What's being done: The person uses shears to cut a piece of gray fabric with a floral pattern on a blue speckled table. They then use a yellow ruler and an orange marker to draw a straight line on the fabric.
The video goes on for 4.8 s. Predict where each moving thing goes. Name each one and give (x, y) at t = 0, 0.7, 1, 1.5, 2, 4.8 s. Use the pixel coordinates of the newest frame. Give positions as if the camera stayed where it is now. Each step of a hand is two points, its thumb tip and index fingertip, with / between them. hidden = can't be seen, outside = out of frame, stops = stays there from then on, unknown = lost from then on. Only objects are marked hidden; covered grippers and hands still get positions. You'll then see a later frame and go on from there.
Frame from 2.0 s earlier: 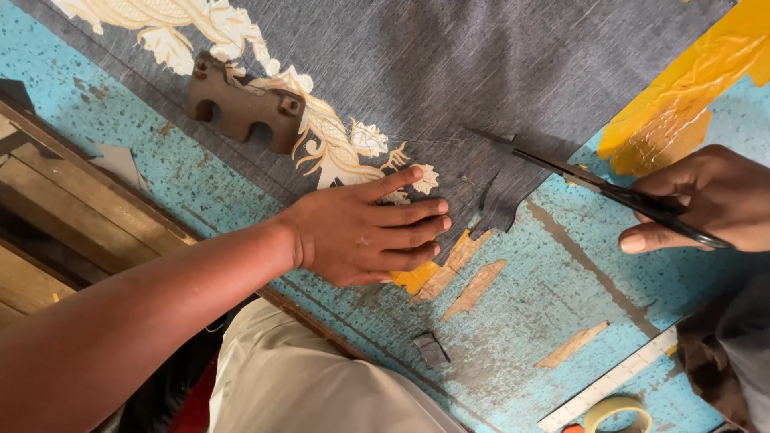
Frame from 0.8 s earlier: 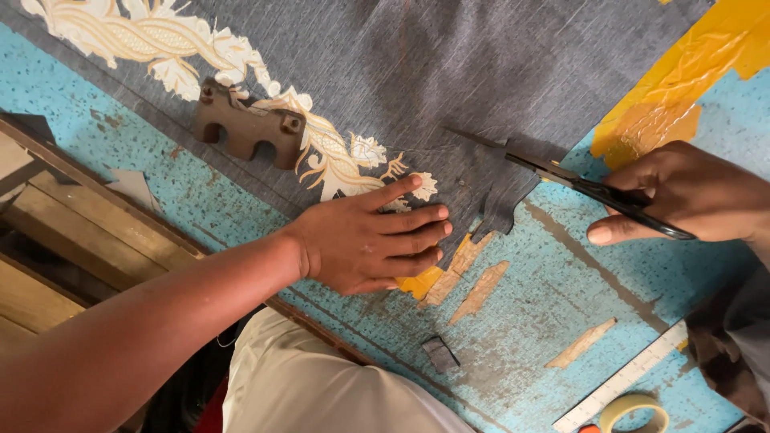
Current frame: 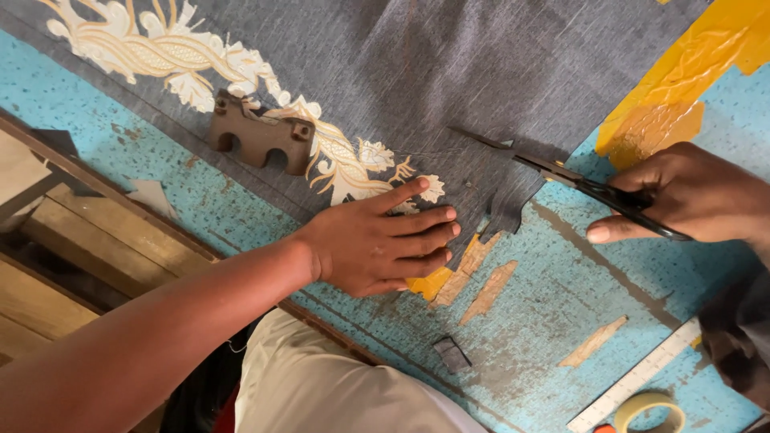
black tailor's shears: (573, 182) (555, 180) (552, 181) (537, 188) (512, 193) (395, 145)
left hand: (410, 293)/(450, 253) (414, 285)/(445, 251) (413, 279)/(441, 250) (415, 272)/(441, 249) (411, 266)/(439, 243) unknown
right hand: (594, 240)/(651, 221) (569, 238)/(611, 230) (569, 240)/(627, 220) (548, 250)/(606, 240) (516, 264)/(583, 253) (349, 180)/(371, 236)

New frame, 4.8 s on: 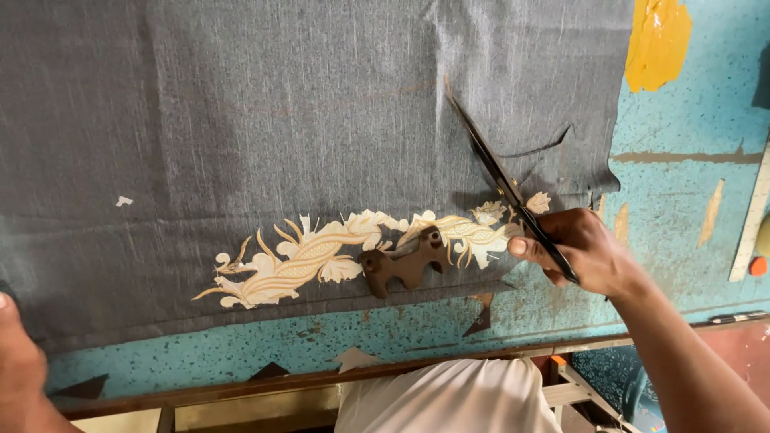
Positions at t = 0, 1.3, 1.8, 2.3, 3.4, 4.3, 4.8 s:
black tailor's shears: (513, 195) (494, 161) (503, 167) (541, 178) (472, 181) (461, 177) (456, 182)
right hand: (508, 244)/(544, 267) (483, 203)/(512, 245) (490, 205)/(520, 248) (515, 208)/(550, 249) (434, 224)/(474, 274) (403, 192)/(440, 276) (400, 197)/(439, 272)

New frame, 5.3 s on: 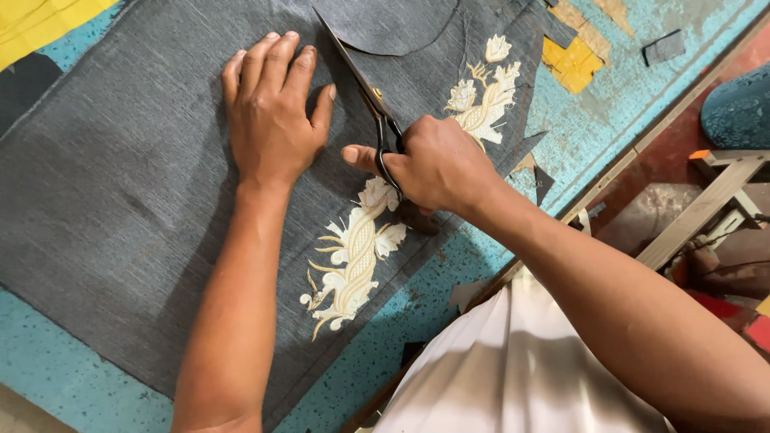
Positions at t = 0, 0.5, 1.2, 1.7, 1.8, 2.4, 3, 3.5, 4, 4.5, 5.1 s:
black tailor's shears: (373, 103) (370, 96) (367, 83) (431, 24) outside outside outside outside outside outside outside
left hand: (330, 84)/(311, 51) (331, 85)/(312, 52) (331, 85)/(312, 52) (325, 87)/(302, 52) (325, 88)/(300, 52) (250, 168)/(197, 159) (326, 343)/(281, 397) (324, 336)/(282, 399) (327, 342)/(282, 396) (327, 333)/(281, 393) (329, 327)/(283, 391)
right hand: (344, 155)/(418, 190) (335, 145)/(406, 179) (344, 131)/(406, 165) (453, 50)/(519, 54) (471, 28)/(529, 10) outside outside outside outside outside outside

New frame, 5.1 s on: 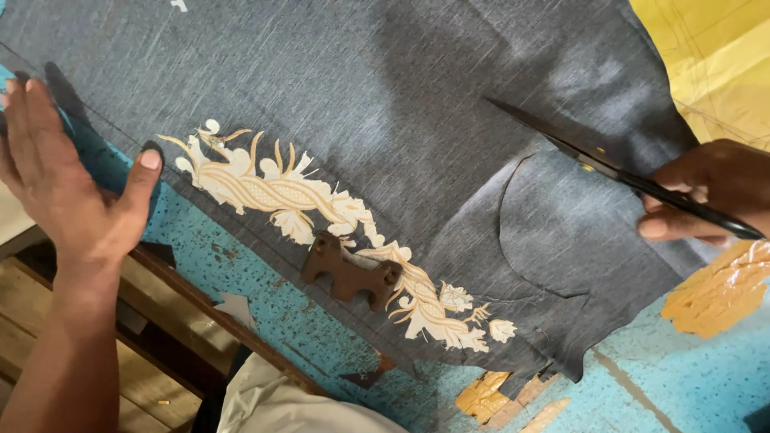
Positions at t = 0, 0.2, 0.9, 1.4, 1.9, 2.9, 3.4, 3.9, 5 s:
black tailor's shears: (621, 176) (605, 169) (628, 169) (626, 166) (600, 160) (549, 142) (532, 130) (527, 131) (487, 126)
left hand: (156, 151)/(39, 91) (152, 152)/(33, 93) (156, 151)/(39, 89) (157, 150)/(40, 88) (155, 150)/(40, 88) (154, 151)/(44, 89) (149, 150)/(41, 83) (145, 150)/(40, 84) (64, 115)/outside
right hand: (638, 232)/(684, 235) (623, 229)/(665, 237) (659, 231)/(700, 219) (660, 229)/(697, 219) (615, 219)/(667, 214) (557, 200)/(623, 208) (537, 192)/(610, 186) (532, 198)/(600, 190) (483, 197)/(546, 205)

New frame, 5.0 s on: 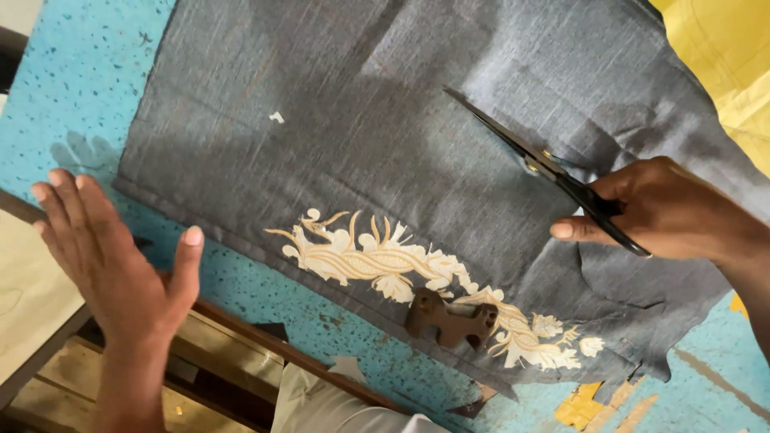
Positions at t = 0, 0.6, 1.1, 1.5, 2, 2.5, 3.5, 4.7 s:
black tailor's shears: (551, 172) (526, 157) (513, 143) (506, 133) (494, 111) (492, 98) (466, 60) (396, 4)
left hand: (202, 236)/(84, 181) (195, 225)/(105, 166) (189, 219)/(102, 158) (190, 217)/(102, 158) (188, 215)/(101, 155) (180, 214)/(102, 155) (183, 217)/(105, 157) (172, 207)/(94, 153)
right hand: (558, 235)/(621, 237) (530, 216)/(578, 232) (515, 206)/(557, 222) (510, 194)/(542, 209) (500, 174)/(536, 189) (499, 160)/(535, 170) (475, 121)/(514, 133) (411, 70)/(464, 67)

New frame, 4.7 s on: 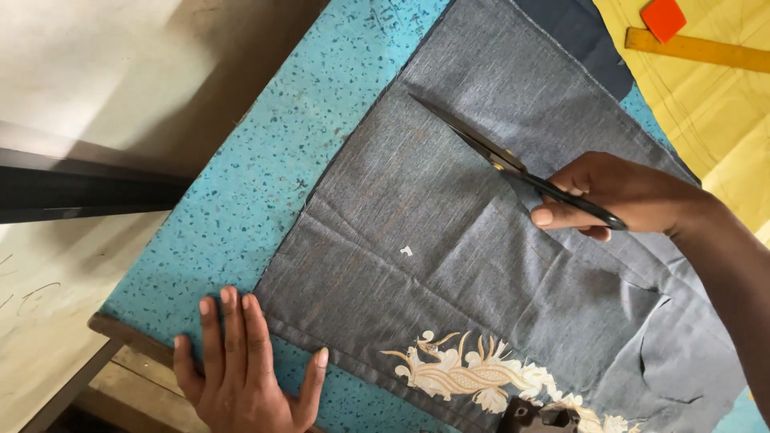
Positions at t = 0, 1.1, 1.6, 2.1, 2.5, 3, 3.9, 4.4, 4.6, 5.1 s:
black tailor's shears: (517, 170) (527, 159) (552, 413) outside outside (207, 418) (208, 403) (208, 405) (216, 397) (217, 389)
left hand: (325, 349)/(248, 296) (327, 379)/(249, 324) (280, 404)/(226, 358) (221, 355)/(231, 335) (222, 339)/(225, 329) (237, 324)/(237, 327) (231, 315)/(234, 326) (231, 316)/(233, 326) (228, 315)/(231, 328) (225, 318)/(227, 329)
right hand: (533, 225)/(581, 229) (526, 214)/(591, 240) outside outside outside outside outside outside outside outside

